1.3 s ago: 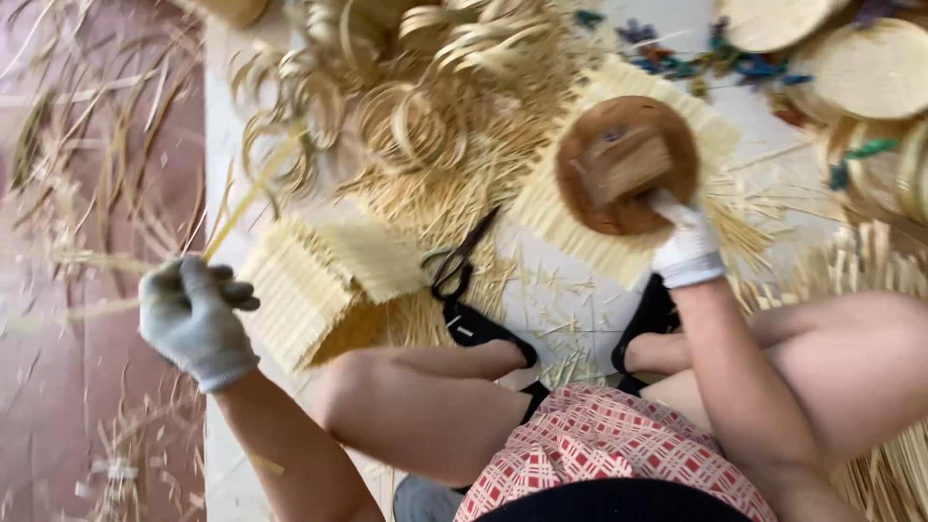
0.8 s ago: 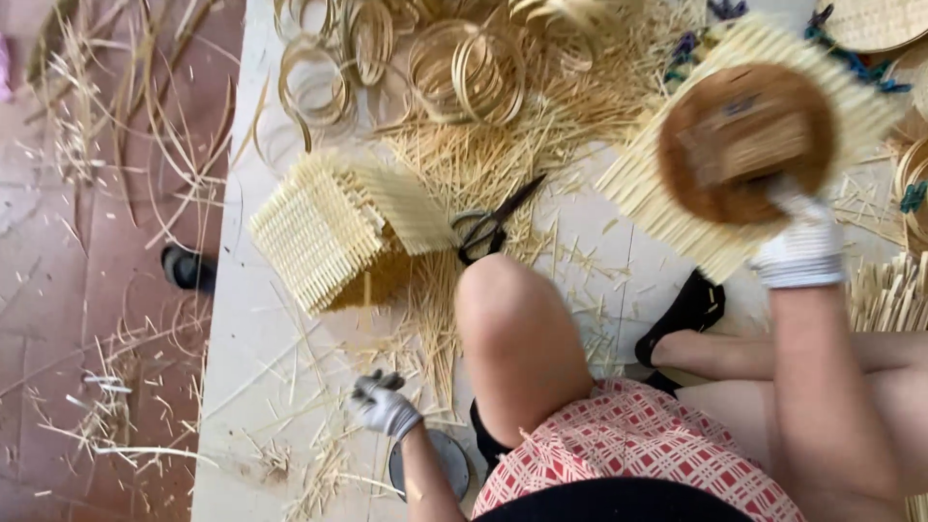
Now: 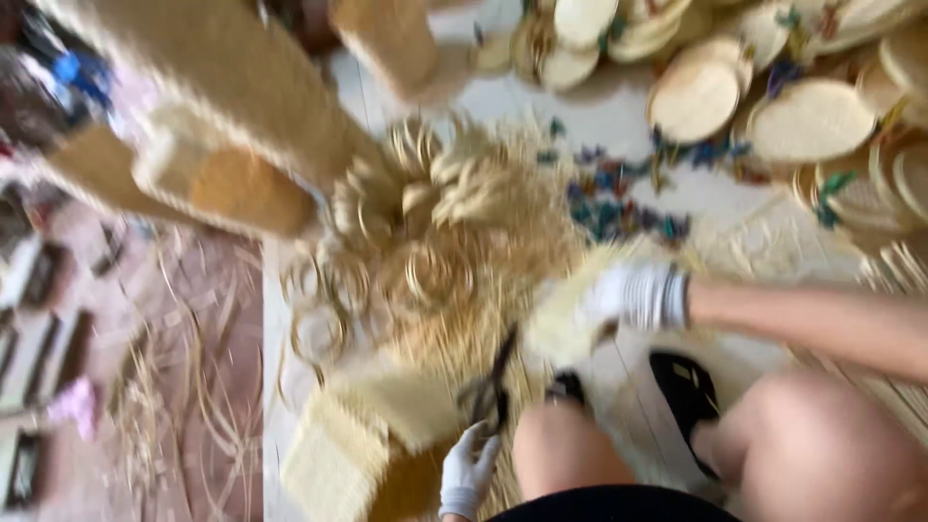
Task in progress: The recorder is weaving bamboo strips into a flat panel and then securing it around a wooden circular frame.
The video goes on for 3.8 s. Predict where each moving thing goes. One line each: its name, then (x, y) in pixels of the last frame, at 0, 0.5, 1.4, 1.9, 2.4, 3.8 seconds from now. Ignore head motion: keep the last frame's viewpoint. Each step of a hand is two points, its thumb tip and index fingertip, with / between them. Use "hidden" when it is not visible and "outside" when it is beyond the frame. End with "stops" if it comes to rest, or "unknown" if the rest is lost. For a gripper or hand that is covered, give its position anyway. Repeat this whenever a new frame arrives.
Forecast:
woven bamboo panel: (577, 309) (611, 356) (605, 311) (599, 304) (598, 302) (606, 322)
left hand: (498, 439)/(483, 424) (596, 377)/(604, 351) (585, 354)/(600, 321) (585, 367)/(600, 316) (617, 376)/(607, 323) (588, 340)/(562, 326)
right hand: (596, 327)/(574, 330) (635, 379)/(616, 389) (632, 348)/(617, 311) (637, 364)/(615, 306) (615, 368)/(617, 314) (632, 332)/(658, 316)

